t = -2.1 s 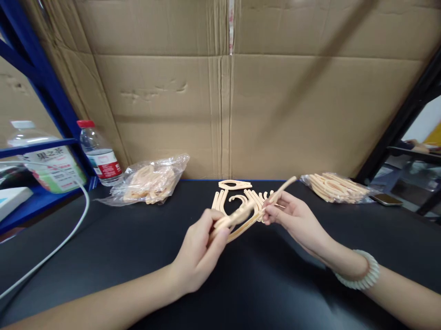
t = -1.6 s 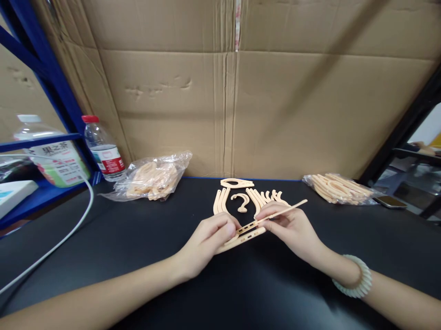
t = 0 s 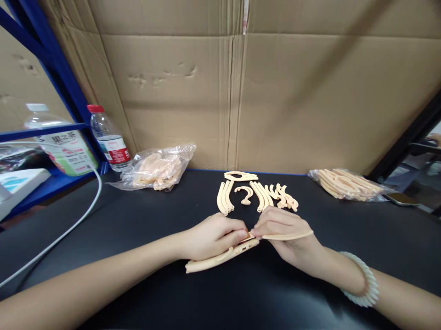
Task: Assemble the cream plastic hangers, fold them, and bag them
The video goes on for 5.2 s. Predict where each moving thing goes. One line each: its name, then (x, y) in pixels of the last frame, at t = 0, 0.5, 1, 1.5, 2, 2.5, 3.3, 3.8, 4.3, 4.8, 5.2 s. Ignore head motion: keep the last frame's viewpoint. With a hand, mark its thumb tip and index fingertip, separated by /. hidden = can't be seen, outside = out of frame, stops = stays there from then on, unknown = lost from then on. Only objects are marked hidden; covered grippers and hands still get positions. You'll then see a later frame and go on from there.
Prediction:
cream folding hanger: (225, 256) (223, 257) (220, 237) (220, 232) (224, 228) (231, 234) (231, 215) (232, 219) (231, 219) (226, 216) (228, 217)
short cream hanger extension: (286, 237) (303, 270) (291, 175) (287, 192) (290, 197) (290, 197) hidden hidden hidden hidden hidden
curved cream hanger arm: hidden hidden hidden hidden (236, 229) (249, 218) (278, 219) (278, 219) (278, 217) (278, 210) (268, 201)
left hand: (250, 234)/(240, 250) (252, 234)/(240, 253) (248, 221)/(248, 230) (244, 213)/(246, 215) (238, 205)/(244, 202) (241, 209)/(251, 210) (220, 189)/(233, 205) (237, 201)/(234, 216) (234, 199)/(232, 214) (226, 194)/(226, 210) (229, 195)/(228, 210)
right hand: (262, 230)/(252, 240) (263, 243)/(252, 255) (287, 188)/(284, 175) (291, 191)/(286, 186) (255, 236)/(244, 233) (242, 256)/(245, 252) (253, 226)/(258, 234) (253, 226)/(258, 235) (254, 230)/(258, 239) (261, 222)/(262, 230) (265, 207)/(257, 210)

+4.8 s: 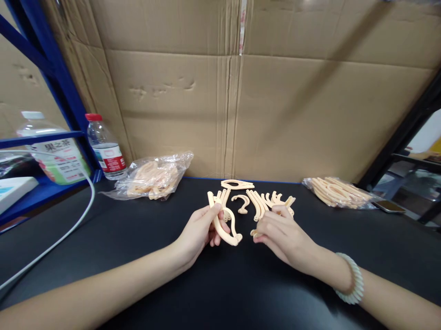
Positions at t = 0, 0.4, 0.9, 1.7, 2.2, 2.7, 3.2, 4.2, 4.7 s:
cream folding hanger: (223, 225) (225, 227) (226, 228) (227, 228) (227, 228) (229, 228) (231, 234) (232, 232) (230, 236)
curved cream hanger arm: (274, 220) (264, 211) (259, 206) (258, 208) (260, 207) (266, 201) stops
cream hanger hook: (231, 218) (234, 221) (234, 221) (235, 221) (235, 222) (239, 224) (239, 233) (245, 235) (252, 263)
left hand: (224, 203)/(224, 219) (227, 205)/(226, 220) (227, 205)/(226, 220) (227, 205)/(227, 221) (227, 206)/(227, 222) (237, 218)/(234, 221) (241, 220)/(239, 228) (240, 219)/(242, 222) (237, 217)/(241, 220)
right hand: (258, 232)/(259, 240) (263, 216)/(255, 219) (256, 213)/(250, 213) (253, 222)/(250, 215) (255, 220)/(253, 216) (253, 239)/(239, 227) (251, 247)/(237, 239) (253, 240)/(242, 219) (257, 235)/(243, 215)

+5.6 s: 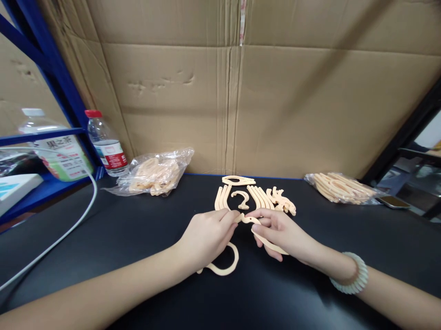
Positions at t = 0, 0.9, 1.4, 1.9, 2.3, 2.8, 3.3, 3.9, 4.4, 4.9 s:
cream folding hanger: (222, 246) (220, 252) (215, 247) (211, 238) (220, 234) (224, 233) (234, 224) (233, 221) (228, 223) (222, 211)
short cream hanger extension: (265, 238) (265, 244) (269, 222) (282, 190) (281, 195) stops
cream hanger hook: (227, 264) (222, 269) (217, 259) (221, 243) (224, 231) (237, 227) (257, 233) (257, 235) (256, 236) (259, 229)
left hand: (234, 222)/(238, 218) (223, 230)/(230, 237) (227, 216)/(224, 225) (227, 205)/(227, 216) (223, 201)/(223, 210) (226, 201)/(223, 213) (226, 212)/(228, 191) (244, 243)/(243, 243) (235, 244)/(239, 252) (235, 231)/(237, 235)
right hand: (249, 224)/(246, 220) (244, 234)/(253, 239) (260, 212)/(260, 221) (288, 186)/(281, 189) (291, 195)/(276, 197) (244, 261)/(234, 246) (253, 244)/(251, 245) (250, 249)/(259, 247) (246, 259)/(254, 255) (250, 239)/(253, 239)

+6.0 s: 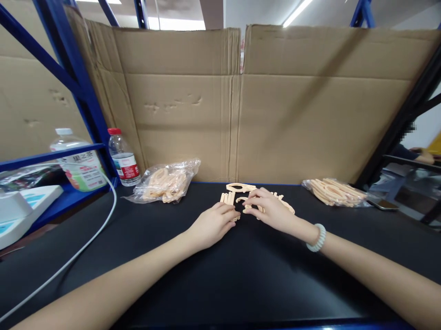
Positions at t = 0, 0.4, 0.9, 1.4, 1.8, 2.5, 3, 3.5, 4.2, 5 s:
cream folding hanger: (225, 204) (220, 202) (227, 198) (234, 194) stops
cream folding hanger: (240, 187) (240, 187) (240, 187) (240, 187) (240, 187) (240, 187) (240, 187) (240, 187) (243, 183) (242, 175)
left hand: (235, 223)/(242, 217) (230, 220)/(235, 216) (230, 217)/(234, 215) (230, 215)/(236, 212) (229, 214)/(235, 212) (229, 213)/(234, 210) (230, 214)/(235, 211) (231, 212)/(235, 208) (237, 187)/(237, 182) (238, 179)/(237, 175)
right hand: (247, 211)/(244, 210) (247, 204)/(242, 199) (274, 214)/(266, 199) (282, 199)/(274, 191) (259, 221)/(256, 213) (256, 210)/(255, 206) (263, 205)/(261, 207) (250, 222)/(246, 215) (254, 219)/(253, 219) (266, 203)/(265, 209)

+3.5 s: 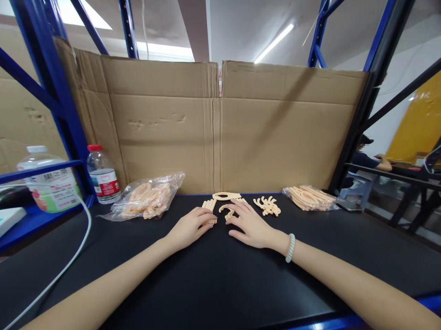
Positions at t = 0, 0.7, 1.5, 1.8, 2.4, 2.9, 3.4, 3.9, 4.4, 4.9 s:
cream folding hanger: (226, 196) (226, 195) (224, 187) (231, 189) (232, 225) (231, 225) (221, 221) (233, 233) (218, 256) (213, 267)
short cream hanger extension: hidden hidden hidden hidden hidden hidden hidden (253, 196) (251, 215) (246, 221)
left hand: (213, 224)/(218, 220) (221, 199)/(221, 194) (222, 191)/(220, 187) (222, 199)/(221, 195) (227, 231)/(226, 219) (224, 226)/(223, 226) (211, 215)/(213, 222) (235, 242)/(230, 242) (236, 234)/(228, 237) (237, 241)/(235, 254)
right hand: (231, 233)/(227, 226) (234, 229)/(234, 230) (246, 213)/(245, 218) (247, 206)/(245, 201) (237, 222)/(241, 223) (238, 223)/(239, 221) (248, 206)/(250, 211) (243, 214)/(247, 213) (238, 228)/(239, 226) (233, 237)/(234, 243)

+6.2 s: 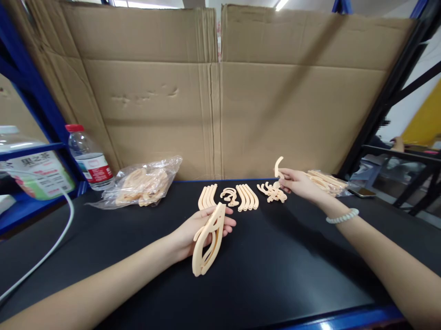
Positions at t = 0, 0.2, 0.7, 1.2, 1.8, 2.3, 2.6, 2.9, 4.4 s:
cream folding hanger: (209, 240) (209, 239) (220, 239) (220, 234) (222, 230) (222, 225) (221, 226) (217, 222) (218, 223)
short cream hanger extension: (278, 169) (271, 180) (273, 189) stops
curved cream hanger arm: (216, 246) (218, 244) (230, 243) (230, 239) (248, 226) (252, 215) (252, 215) (257, 205) (255, 196)
left hand: (226, 219)/(231, 213) (225, 217)/(229, 210) (222, 217)/(228, 208) (219, 205)/(230, 208) (228, 210)/(232, 214) (225, 207)/(230, 221) (225, 207)/(229, 223) (220, 204)/(224, 217) (220, 204)/(224, 219)
right hand: (276, 181)/(270, 178) (278, 186)/(269, 183) (274, 186)/(268, 183) (228, 267)/(230, 255) (227, 250)/(230, 245) (236, 234)/(237, 239) (235, 235)/(238, 241) (242, 223)/(241, 231) (263, 199)/(254, 203)

